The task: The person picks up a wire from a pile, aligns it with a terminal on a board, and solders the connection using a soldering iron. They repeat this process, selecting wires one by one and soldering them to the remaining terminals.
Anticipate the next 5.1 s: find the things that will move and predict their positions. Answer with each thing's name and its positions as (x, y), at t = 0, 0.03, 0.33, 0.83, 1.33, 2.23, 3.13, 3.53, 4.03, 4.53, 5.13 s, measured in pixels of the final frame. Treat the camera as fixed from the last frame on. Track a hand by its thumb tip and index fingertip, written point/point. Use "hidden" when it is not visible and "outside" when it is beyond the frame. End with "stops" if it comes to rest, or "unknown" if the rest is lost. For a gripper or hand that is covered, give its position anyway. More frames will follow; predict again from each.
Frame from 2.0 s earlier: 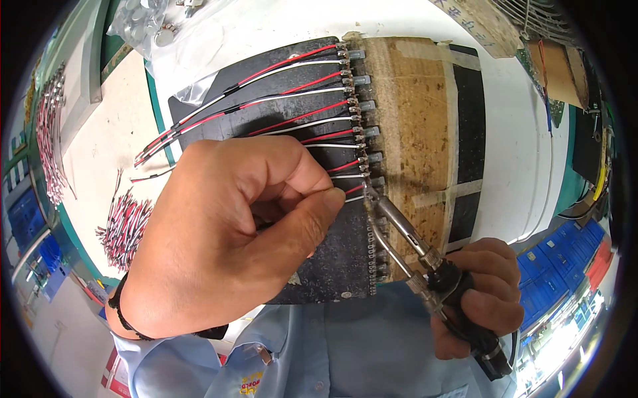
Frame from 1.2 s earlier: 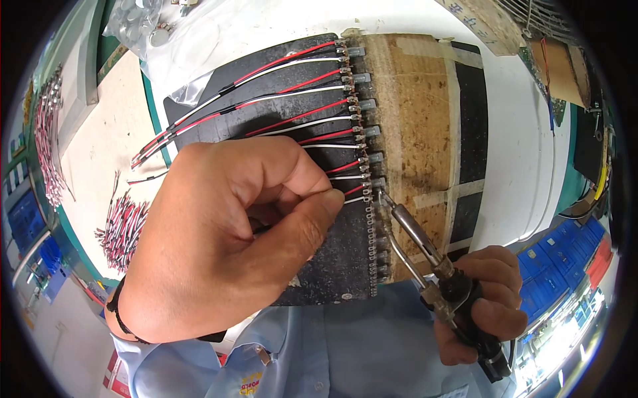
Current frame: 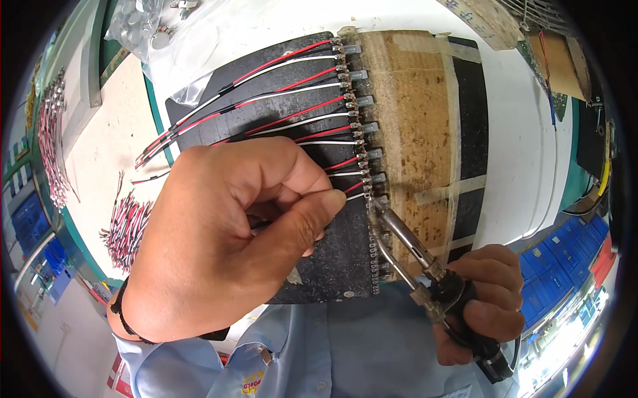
soldering iron with solder feeder: (447, 289) (447, 289) (447, 288) (444, 288) (444, 286) (473, 268) (527, 216) (547, 235) (368, 339) (430, 325) (436, 312)
red, white and black wire: (353, 192) (353, 192) (351, 192) (350, 195) (352, 195) (337, 181) (246, 182) stops
red, white and black wire: hidden hidden hidden hidden hidden hidden hidden (96, 217) (271, 341) (355, 339) (359, 334)
left hand: (329, 206)/(317, 212) (329, 206)/(316, 212) (332, 204)/(319, 210) (331, 208)/(317, 211) (327, 211)/(314, 212) (330, 199)/(317, 206) (111, 232)/(106, 225) (97, 221)/(99, 216) (258, 341)/(253, 335) (342, 339)/(336, 332) (344, 336)/(335, 320)
right hand: (439, 363)/(474, 308) (438, 364)/(472, 308) (443, 365)/(475, 308) (443, 368)/(474, 306) (442, 364)/(471, 307) (447, 361)/(493, 293) (537, 254)/(545, 193) (542, 292)/(563, 219) (314, 345)/(321, 342) (370, 336)/(415, 333) (375, 329)/(423, 313)

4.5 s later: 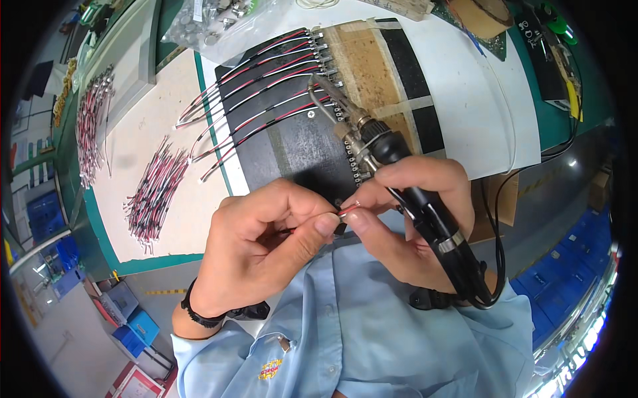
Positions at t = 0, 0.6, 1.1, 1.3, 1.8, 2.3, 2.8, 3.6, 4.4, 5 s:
soldering iron with solder feeder: (403, 179) (403, 167) (410, 187) (409, 195) (406, 202) (405, 187) (438, 142) (417, 177) (428, 177) (416, 176)
red, white and black wire: (339, 213) (343, 208) (347, 222) (339, 232) (327, 226) (341, 220) (328, 133) (332, 125) stops
left hand: (328, 219)/(324, 219) (329, 216)/(321, 204) (332, 222)/(327, 210) (329, 222)/(326, 216) (319, 218)/(315, 208) (326, 230)/(318, 225) (315, 142)/(304, 150) (320, 132)/(313, 137) stops
right hand: (356, 218)/(383, 170) (359, 209)/(384, 154) (366, 226)/(396, 174) (364, 231)/(389, 190) (355, 235)/(367, 227) (355, 229)/(384, 178) (399, 192)/(416, 165) (423, 246)/(436, 178) (440, 221)/(450, 173) (431, 218)/(438, 179)

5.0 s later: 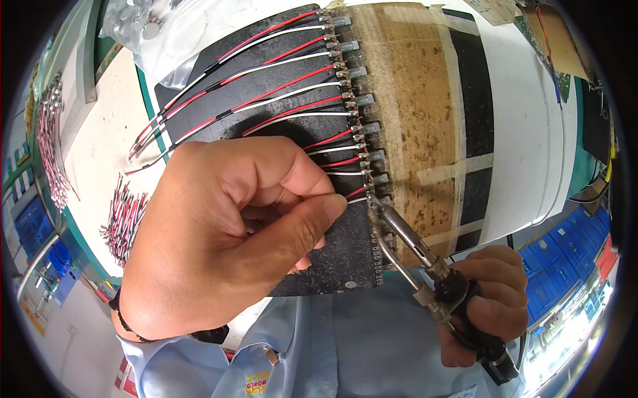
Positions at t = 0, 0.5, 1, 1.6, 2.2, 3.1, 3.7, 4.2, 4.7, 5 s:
soldering iron with solder feeder: (452, 289) (450, 286) (453, 286) (462, 293) (447, 290) (466, 296) (517, 229) (535, 193) (562, 262) (388, 363)
red, white and black wire: (354, 196) (355, 194) (354, 193) (355, 193) (353, 194) (347, 196) (274, 171) stops
red, white and black wire: hidden hidden hidden hidden hidden hidden hidden hidden (73, 249) (210, 301)
left hand: (332, 210)/(322, 214) (331, 209)/(321, 213) (334, 211)/(320, 212) (334, 211)/(321, 213) (330, 214)/(319, 215) (330, 215)/(316, 214) (196, 235)/(184, 203) (108, 231)/(103, 221) (61, 241)/(60, 228) (199, 311)/(199, 307)
right hand: (450, 353)/(473, 306) (438, 368)/(467, 305) (440, 368)/(469, 305) (445, 362)/(477, 313) (436, 371)/(464, 311) (456, 368)/(486, 309) (498, 300)/(535, 187) (540, 248)/(552, 175) (539, 340)/(582, 242) (349, 371)/(380, 328)

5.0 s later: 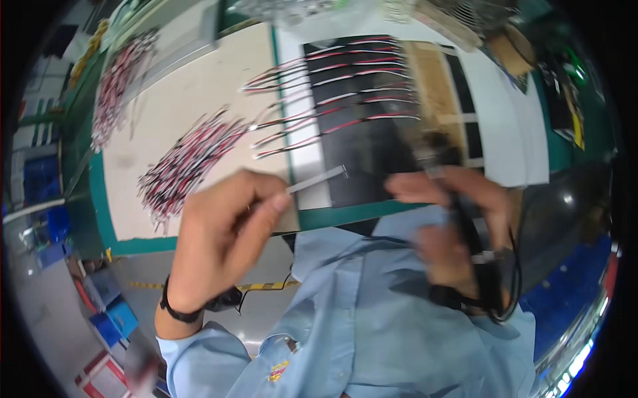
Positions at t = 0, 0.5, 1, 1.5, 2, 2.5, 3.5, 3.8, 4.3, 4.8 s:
soldering iron with solder feeder: (457, 199) (461, 188) (469, 188) (468, 175) (505, 160) (474, 135) (499, 167) (479, 194) (472, 184) (483, 186)
red, white and black wire: (291, 189) (406, 213) (429, 220) (424, 198) (407, 131) (420, 133) (409, 134) stops
left hand: (273, 201)/(274, 199) (396, 218)/(390, 218) (424, 222)/(418, 217) (412, 204)/(405, 201) (404, 128)/(394, 138) (415, 129)/(401, 136) (402, 132)/(395, 140) (401, 135)/(394, 141) stops
right hand: (427, 236)/(442, 163) (419, 217)/(451, 172) (429, 224)/(460, 188) (427, 211)/(463, 169) (469, 214)/(503, 169) (444, 181)/(468, 134) (486, 215)/(504, 172) (486, 255)/(498, 189) (481, 235)/(492, 181) (488, 224)/(500, 184)

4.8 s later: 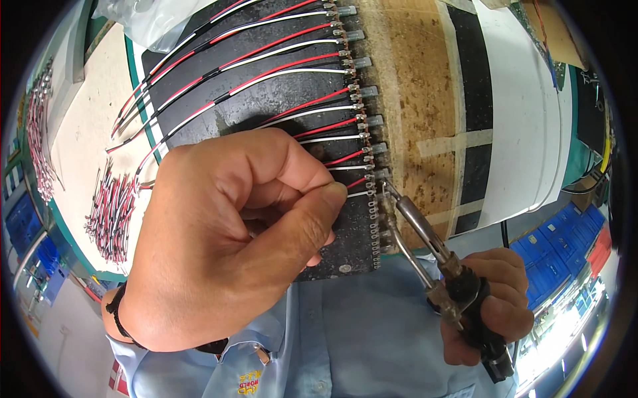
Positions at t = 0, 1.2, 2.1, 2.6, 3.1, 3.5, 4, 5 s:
soldering iron with solder feeder: (463, 289) (450, 283) (448, 289) (447, 288) (489, 257) (511, 213) (532, 207) (394, 317)
red, white and black wire: (355, 189) (354, 189) (356, 188) (353, 189) (351, 188) (302, 201) (242, 218) (242, 218)
left hand: (334, 198)/(323, 204) (334, 199)/(319, 203) (332, 203)/(321, 203) (336, 202)/(321, 202) (332, 200)/(317, 201) (331, 194)/(317, 182) (95, 204)/(92, 196) (282, 322)/(272, 314)
right hand: (440, 352)/(486, 304) (436, 361)/(480, 300) (431, 366)/(474, 306) (434, 367)/(470, 305) (472, 356)/(522, 271) (480, 276)/(520, 161) (525, 257)/(544, 172) (325, 328)/(365, 314)

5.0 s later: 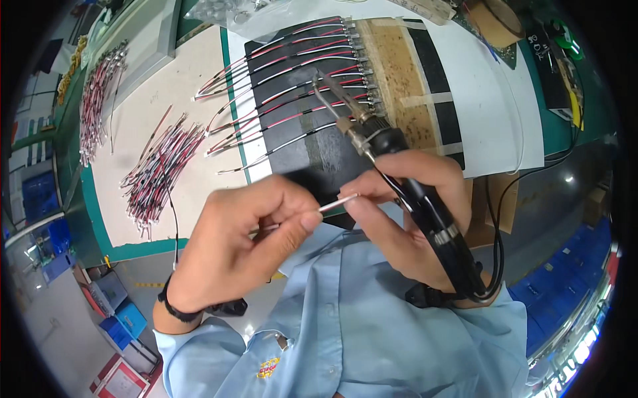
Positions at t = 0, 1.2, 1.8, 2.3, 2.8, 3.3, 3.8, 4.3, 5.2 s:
soldering iron with solder feeder: (401, 171) (417, 188) (435, 194) (442, 193) (436, 194) (430, 202) (427, 202) (438, 169) (446, 197)
red, white and black wire: (269, 228) (304, 241) (386, 242) (321, 247) (379, 230) (375, 240) (372, 229) (375, 185) (371, 141)
left hand: (313, 215)/(304, 215) (347, 231)/(344, 227) (373, 246)/(378, 251) (369, 237)/(363, 226) (369, 232)/(367, 227) (362, 238)/(358, 233) (359, 236)/(353, 229) (363, 192)/(354, 191) (356, 146)/(347, 152)
right hand: (350, 210)/(378, 155) (366, 229)/(396, 198) (398, 254)/(414, 229) (397, 228)/(426, 192) (395, 225)/(418, 179) (386, 237)/(415, 190) (379, 234)/(416, 188) (391, 210)/(416, 163) (450, 263)/(469, 201)

